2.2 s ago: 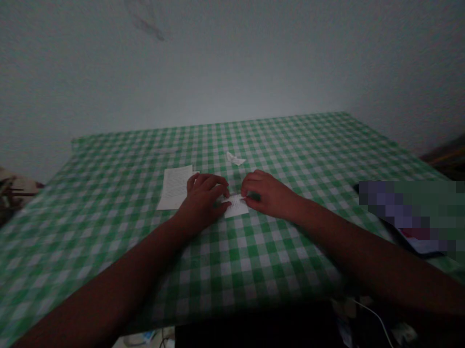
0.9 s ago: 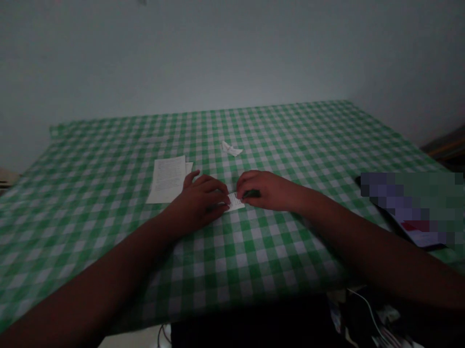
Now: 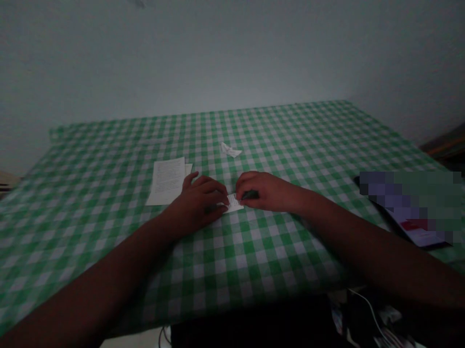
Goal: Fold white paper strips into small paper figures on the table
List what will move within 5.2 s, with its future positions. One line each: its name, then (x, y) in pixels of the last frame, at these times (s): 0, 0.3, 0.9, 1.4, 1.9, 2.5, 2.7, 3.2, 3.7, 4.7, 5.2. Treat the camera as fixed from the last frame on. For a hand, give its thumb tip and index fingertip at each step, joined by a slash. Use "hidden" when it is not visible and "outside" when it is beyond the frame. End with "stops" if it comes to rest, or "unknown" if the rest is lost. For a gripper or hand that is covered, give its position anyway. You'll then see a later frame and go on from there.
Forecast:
left hand: (224, 209)/(228, 206) (224, 209)/(228, 206) (224, 209)/(229, 206) (221, 209)/(227, 207) (222, 213)/(228, 202) (221, 213)/(229, 203) (220, 212)/(230, 203) (224, 204)/(231, 205) (223, 206)/(230, 205) (224, 209)/(236, 206) (232, 214)/(238, 209)
right hand: (241, 202)/(238, 204) (242, 202)/(238, 204) (242, 203)/(237, 203) (241, 204)/(237, 204) (242, 203)/(235, 202) (241, 204)/(237, 198) (241, 204)/(235, 197) (242, 205)/(237, 198) (240, 205)/(237, 197) (241, 205)/(238, 202) (241, 212)/(242, 207)

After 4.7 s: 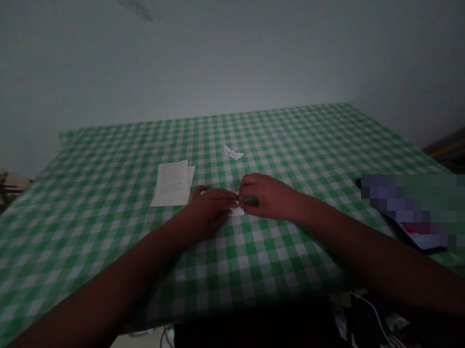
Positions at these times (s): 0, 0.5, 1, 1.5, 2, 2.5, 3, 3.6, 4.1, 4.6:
left hand: (227, 212)/(238, 209) (235, 216)/(240, 212) stops
right hand: (243, 207)/(240, 205) (243, 215)/(245, 210) (244, 215)/(248, 208) (243, 216)/(246, 209) (244, 217)/(247, 209) (244, 208)/(250, 200) (244, 205)/(252, 200) (244, 204)/(252, 201) (244, 195)/(252, 196) (245, 194)/(253, 194)

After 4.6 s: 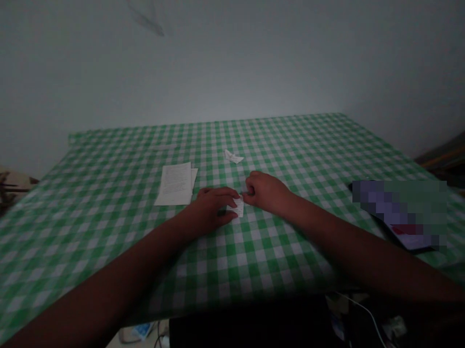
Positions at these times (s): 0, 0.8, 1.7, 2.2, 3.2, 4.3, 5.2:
right hand: (244, 195)/(252, 196) (244, 199)/(253, 199) (244, 201)/(253, 200) (244, 204)/(251, 201) (244, 216)/(250, 209) (243, 209)/(251, 204) (243, 210)/(251, 204)

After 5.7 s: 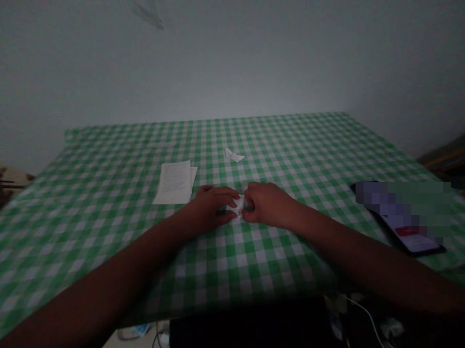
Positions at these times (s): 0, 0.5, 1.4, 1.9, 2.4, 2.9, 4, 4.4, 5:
right hand: (243, 211)/(251, 206) (244, 209)/(252, 204) (243, 216)/(250, 210) (247, 207)/(256, 202) (244, 202)/(253, 198) (244, 205)/(253, 202) (240, 195)/(240, 199) (247, 197)/(250, 201) (244, 195)/(250, 201)

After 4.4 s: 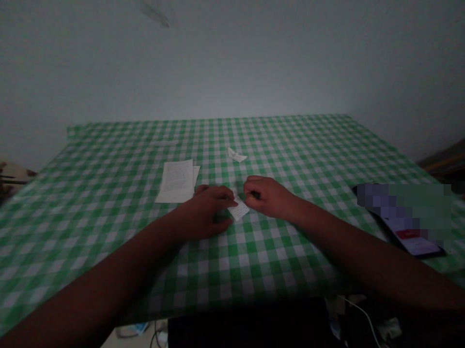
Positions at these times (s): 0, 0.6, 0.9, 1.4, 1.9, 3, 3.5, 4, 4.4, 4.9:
small folded white printed paper: (238, 208) (235, 206) (235, 206) (233, 207) (236, 194) (235, 196) (236, 197) (236, 199) (235, 200) (231, 195)
left hand: (228, 221)/(239, 208) (230, 213)/(231, 209) (230, 208)/(231, 206) (226, 201)/(230, 199) (231, 211)/(238, 204) (224, 206)/(234, 202) (226, 207)/(234, 204) (227, 211)/(234, 208) (233, 212)/(235, 206) (230, 206)/(229, 197)
right hand: (249, 197)/(252, 201) (246, 195)/(252, 201) (248, 195)/(243, 197) (241, 203)/(242, 205) (246, 191)/(241, 192) (247, 205)/(238, 201) (244, 205)/(240, 202) (247, 206)/(241, 209) (240, 203)/(236, 201) (242, 201)/(235, 198)

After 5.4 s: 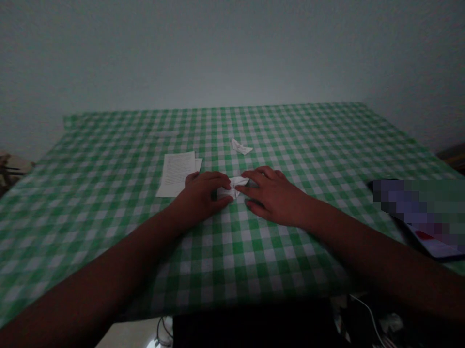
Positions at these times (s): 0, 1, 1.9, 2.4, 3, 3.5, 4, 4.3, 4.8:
right hand: (248, 203)/(235, 190) (244, 212)/(236, 189) (250, 213)/(234, 202) (252, 214)/(234, 203) (253, 215)/(234, 203) (252, 212)/(234, 202) (255, 209)/(233, 202) stops

